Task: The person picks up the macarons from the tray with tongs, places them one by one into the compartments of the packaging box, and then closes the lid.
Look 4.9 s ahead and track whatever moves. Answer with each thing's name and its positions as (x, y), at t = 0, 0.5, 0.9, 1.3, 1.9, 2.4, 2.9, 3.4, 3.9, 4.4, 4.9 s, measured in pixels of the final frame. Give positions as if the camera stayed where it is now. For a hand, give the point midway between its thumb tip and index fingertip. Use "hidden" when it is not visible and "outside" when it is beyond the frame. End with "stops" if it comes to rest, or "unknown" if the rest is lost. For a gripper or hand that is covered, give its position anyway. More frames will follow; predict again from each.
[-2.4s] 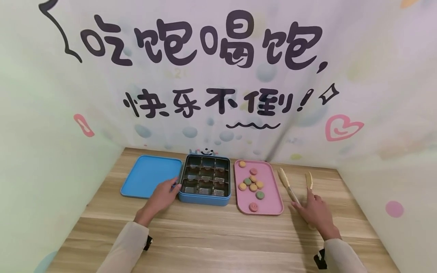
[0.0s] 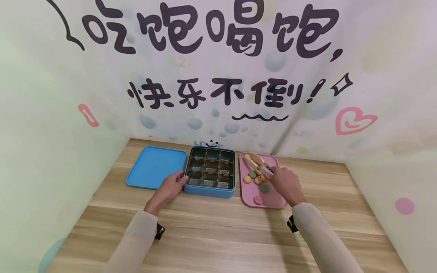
cream-tipped metal tongs: (262, 166) (261, 162) (247, 161) (229, 162) (216, 161) (216, 163) (220, 161) (240, 160) (265, 164) (275, 171) (273, 172)
yellow macaron: (247, 157) (246, 152) (230, 149) (212, 151) (200, 153) (199, 155) stops
right hand: (268, 177) (267, 174) (254, 174) (238, 174) (226, 174) (225, 176) (228, 173) (249, 172) (272, 176) (282, 179) (282, 181)

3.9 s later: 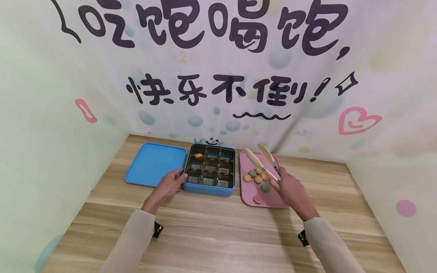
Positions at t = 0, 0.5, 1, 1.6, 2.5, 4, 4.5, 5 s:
cream-tipped metal tongs: (266, 164) (276, 171) (274, 171) (272, 168) (251, 163) (232, 162) (237, 163) (252, 167)
pink macaron: (258, 163) (258, 163) (258, 162) (255, 158) (234, 151) (212, 154) stops
right hand: (273, 175) (283, 179) (283, 181) (278, 176) (259, 175) (239, 172) (244, 173) (259, 178)

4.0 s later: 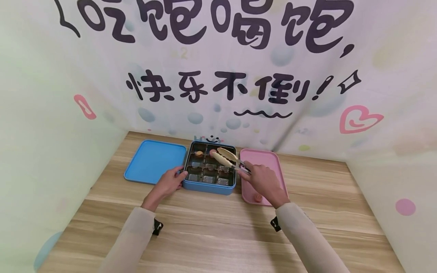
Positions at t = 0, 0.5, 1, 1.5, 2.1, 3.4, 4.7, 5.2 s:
cream-tipped metal tongs: (233, 161) (238, 162) (252, 166) (268, 171) (277, 175) (277, 174) (258, 162) (247, 159)
yellow macaron: (259, 168) (259, 168) (259, 168) (259, 168) (259, 168) (260, 165) (241, 150) (231, 149)
right hand: (240, 170) (245, 171) (260, 177) (274, 180) (282, 183) (280, 179) (265, 172) (254, 171)

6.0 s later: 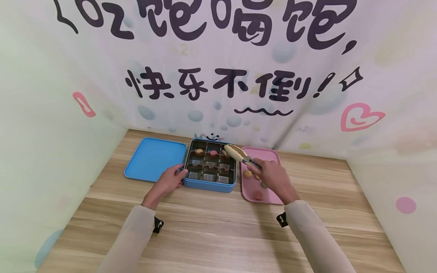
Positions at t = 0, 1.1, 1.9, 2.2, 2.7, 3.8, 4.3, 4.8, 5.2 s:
cream-tipped metal tongs: (243, 158) (265, 168) (268, 180) (267, 180) (268, 179) (255, 165) (238, 165) (225, 166) (220, 166)
yellow macaron: (248, 174) (248, 174) (248, 174) (248, 174) (247, 173) (234, 155) (218, 156) (205, 158) (200, 158)
right hand: (251, 170) (273, 179) (276, 186) (275, 186) (275, 184) (262, 175) (245, 172) (232, 172) (227, 172)

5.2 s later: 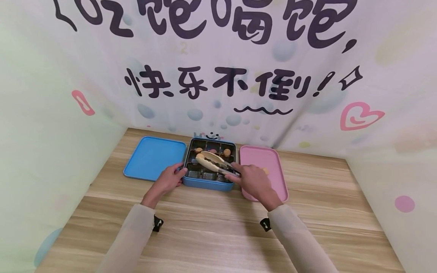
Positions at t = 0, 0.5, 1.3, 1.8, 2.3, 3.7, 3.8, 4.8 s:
cream-tipped metal tongs: (219, 165) (215, 165) (227, 162) (249, 163) (265, 169) (264, 167) (264, 166) (245, 164)
green macaron: hidden hidden hidden hidden (251, 168) (246, 160) (246, 159) (224, 154)
right hand: (227, 171) (223, 171) (234, 171) (256, 172) (271, 178) (273, 180) (272, 180) (253, 177)

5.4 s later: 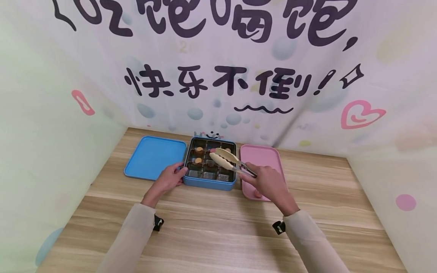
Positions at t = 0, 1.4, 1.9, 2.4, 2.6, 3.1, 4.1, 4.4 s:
cream-tipped metal tongs: (234, 163) (234, 167) (255, 167) (272, 173) (277, 175) (284, 182) (287, 190) (287, 190)
right hand: (241, 175) (242, 177) (261, 176) (278, 179) (281, 182) (289, 188) (296, 196) (296, 197)

